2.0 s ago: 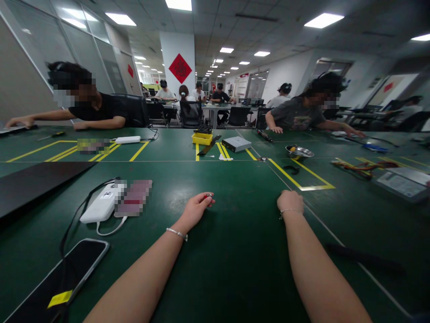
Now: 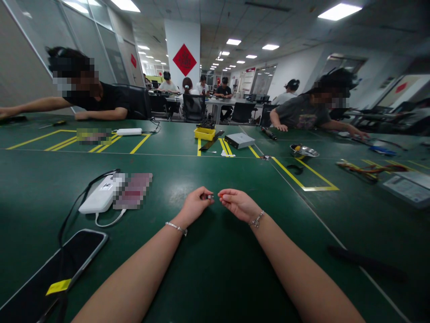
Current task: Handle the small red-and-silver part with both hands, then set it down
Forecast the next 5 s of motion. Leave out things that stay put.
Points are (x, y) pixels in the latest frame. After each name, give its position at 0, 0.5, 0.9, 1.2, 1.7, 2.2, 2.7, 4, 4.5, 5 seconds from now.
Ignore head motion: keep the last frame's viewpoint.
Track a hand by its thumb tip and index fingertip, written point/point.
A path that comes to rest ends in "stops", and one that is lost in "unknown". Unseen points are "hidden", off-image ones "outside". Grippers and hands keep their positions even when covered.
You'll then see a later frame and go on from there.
small orange-red cap: (221, 197) (224, 194) (222, 195) (222, 193) (218, 190) (216, 190) hidden (296, 196) stops
small black-and-silver connector: (209, 196) (213, 193) (212, 192) (211, 194) (213, 194) (211, 194) (213, 196) (295, 198) (295, 198) hidden
right hand: (223, 198)/(222, 193) (226, 190)/(223, 194) (225, 195)/(223, 191) (223, 198)/(223, 192) (220, 192)/(216, 189) (221, 192)/(215, 188) (215, 195)/(214, 191) (249, 184)/(245, 178) (235, 193)/(232, 186) (292, 193)/(299, 193)

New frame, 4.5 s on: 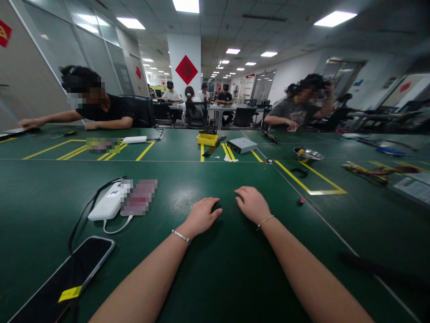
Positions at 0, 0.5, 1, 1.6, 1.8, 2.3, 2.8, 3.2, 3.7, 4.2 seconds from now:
small orange-red cap: (301, 201) (301, 201) (301, 201) (301, 201) (301, 201) (276, 200) (249, 200) (226, 199) stops
small black-and-silver connector: (300, 204) hidden hidden (219, 202) (216, 202) stops
left hand: (221, 210)/(221, 200) (221, 211)/(222, 205) (221, 211)/(222, 205) (219, 208)/(219, 207) (216, 204)/(218, 203) (215, 202)/(217, 201) (218, 207)/(215, 203) (217, 203)/(217, 199) stops
right hand: (239, 198)/(236, 192) (297, 198)/(305, 197) (298, 193)/(295, 193) (218, 203)/(216, 200) (251, 190)/(253, 181) (297, 202)/(292, 198) (237, 197)/(236, 194) (227, 200)/(226, 196) stops

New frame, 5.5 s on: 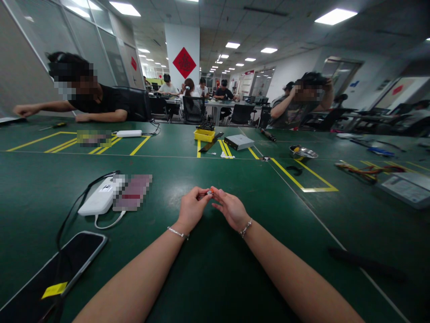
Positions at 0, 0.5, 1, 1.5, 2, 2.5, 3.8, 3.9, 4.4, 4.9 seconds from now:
small orange-red cap: (212, 190) (214, 191) (242, 193) (268, 194) (292, 196) (292, 196) (292, 196) (292, 196) hidden hidden
small black-and-silver connector: (207, 193) (210, 196) (241, 196) (267, 197) (290, 197) hidden (210, 200) (211, 202) (206, 194) (209, 194)
left hand: (210, 195)/(209, 193) (214, 199)/(210, 195) (206, 198)/(204, 192) (204, 199)/(203, 192) (210, 207)/(212, 193) (210, 207)/(213, 195) (212, 205)/(214, 198) (214, 203)/(215, 199) (209, 197)/(211, 191) (210, 198)/(212, 194)
right hand: (219, 191)/(211, 188) (214, 195)/(211, 189) (291, 191)/(288, 189) (291, 190)/(289, 186) (211, 212)/(205, 199) (285, 193)/(298, 191) (210, 202)/(210, 201) (212, 202)/(212, 200) (288, 196)/(292, 191) (255, 190)/(253, 187)

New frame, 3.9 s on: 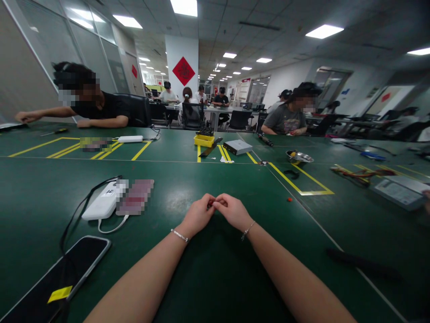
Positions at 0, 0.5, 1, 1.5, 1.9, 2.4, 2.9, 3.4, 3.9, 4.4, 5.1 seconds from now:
small orange-red cap: (290, 199) hidden hidden hidden hidden (222, 198) (217, 194) (216, 194) (216, 195) (222, 195) (262, 198)
small black-and-silver connector: (213, 205) (208, 198) (210, 197) (212, 201) (211, 198) (214, 200) (214, 199) (211, 198) (212, 199) (219, 196) (262, 200)
left hand: (215, 206)/(216, 203) (210, 200)/(212, 195) (211, 202)/(213, 197) (212, 204)/(215, 197) (213, 201)/(212, 194) (216, 203)/(216, 199) (216, 201)/(214, 199) (213, 201)/(212, 197) (213, 200)/(212, 198) (218, 206)/(216, 197) (202, 201)/(202, 196)
right hand: (214, 205)/(213, 204) (286, 199)/(290, 194) (255, 194)/(252, 191) (221, 204)/(220, 200) (221, 201)/(220, 200) (224, 200)/(225, 195) (220, 196)/(216, 193) (221, 196)/(215, 194) (221, 197)/(214, 194) (223, 193)/(222, 192) (290, 198)/(287, 200)

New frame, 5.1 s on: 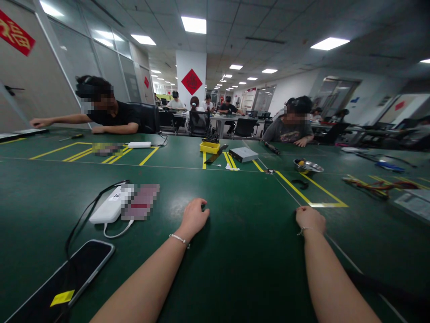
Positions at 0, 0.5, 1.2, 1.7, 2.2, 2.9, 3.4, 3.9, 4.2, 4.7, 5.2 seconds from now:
small orange-red cap: (270, 209) (298, 212) (298, 212) (298, 212) (298, 212) (298, 212) hidden hidden hidden (225, 209) (224, 210)
small black-and-silver connector: (269, 211) (297, 214) hidden hidden hidden (218, 210) (213, 206) (214, 208) (215, 208) (217, 209) (216, 205)
left hand: (207, 209)/(206, 204) (209, 210)/(211, 203) (212, 213)/(214, 208) (211, 215)/(214, 209) (212, 214)/(214, 207) (219, 213)/(220, 207) (215, 209)/(215, 204) (215, 212)/(217, 208) (216, 212)/(218, 205) (217, 212)/(219, 204) (216, 209)/(218, 205)
right hand: (299, 210)/(296, 211) (246, 200)/(243, 193) (288, 200)/(297, 199) (297, 209)/(298, 212) (294, 201)/(290, 204) (232, 205)/(232, 200) (290, 211)/(289, 209) (258, 207)/(255, 206) (226, 210)/(227, 209) (226, 208)/(224, 206) (226, 210)/(225, 206)

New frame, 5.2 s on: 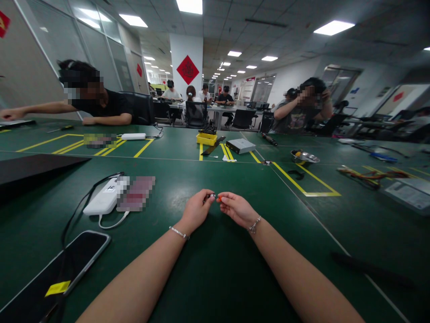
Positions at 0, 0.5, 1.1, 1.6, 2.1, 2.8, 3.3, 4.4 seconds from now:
small orange-red cap: (219, 198) (218, 197) (213, 194) (213, 192) (211, 195) hidden hidden (293, 200)
small black-and-silver connector: (212, 196) (214, 196) (210, 196) (210, 194) (207, 197) (215, 200) hidden (291, 202)
left hand: (213, 198)/(214, 195) (215, 200)/(216, 196) (212, 198)/(212, 195) (211, 198)/(211, 194) (209, 199)/(210, 196) (218, 205)/(218, 198) (206, 201)/(207, 197) (214, 211)/(214, 200)
right hand: (222, 199)/(221, 196) (219, 198)/(218, 194) (221, 203)/(216, 186) (220, 204)/(214, 189) (219, 205)/(213, 190) (217, 198)/(216, 195) (291, 198)/(287, 197) (220, 209)/(219, 198)

